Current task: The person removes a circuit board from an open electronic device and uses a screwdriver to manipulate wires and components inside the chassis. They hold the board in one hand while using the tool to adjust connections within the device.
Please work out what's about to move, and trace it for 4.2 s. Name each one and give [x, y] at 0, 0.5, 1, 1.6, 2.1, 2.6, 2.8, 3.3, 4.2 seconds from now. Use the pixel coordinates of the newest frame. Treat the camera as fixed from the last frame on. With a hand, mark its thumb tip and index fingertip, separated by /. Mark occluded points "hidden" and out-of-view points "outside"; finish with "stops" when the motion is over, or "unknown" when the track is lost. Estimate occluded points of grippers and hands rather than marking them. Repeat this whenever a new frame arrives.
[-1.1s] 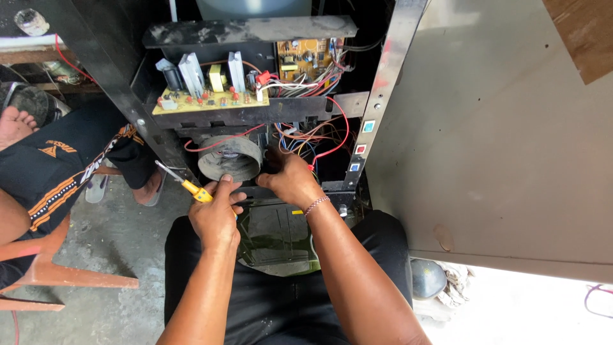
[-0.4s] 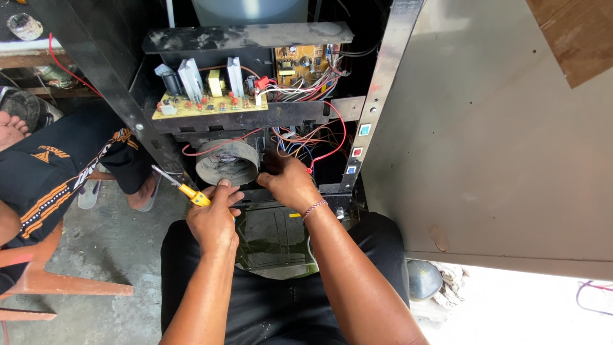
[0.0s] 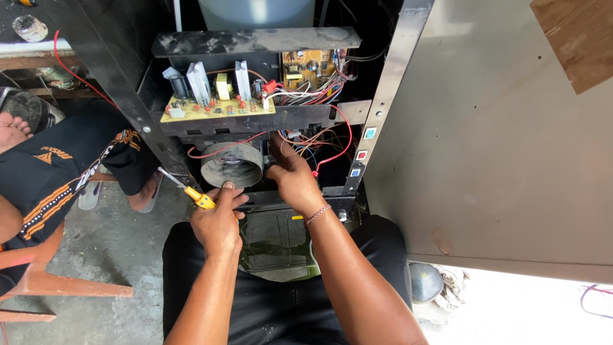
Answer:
yellow-handled screwdriver: [188, 190] [188, 189] [188, 190] [191, 198] [242, 174] [228, 150] [230, 145] stops
left hand: [231, 183]/[232, 188] [230, 184]/[232, 187] [230, 183]/[228, 187] [225, 190]/[233, 199] [215, 157]/[224, 134] [191, 160]/[203, 139] [191, 159]/[202, 140] [191, 156]/[200, 141] [195, 152]/[200, 144]
right hand: [269, 171]/[271, 134] [270, 161]/[265, 147] [267, 159]/[267, 148] stops

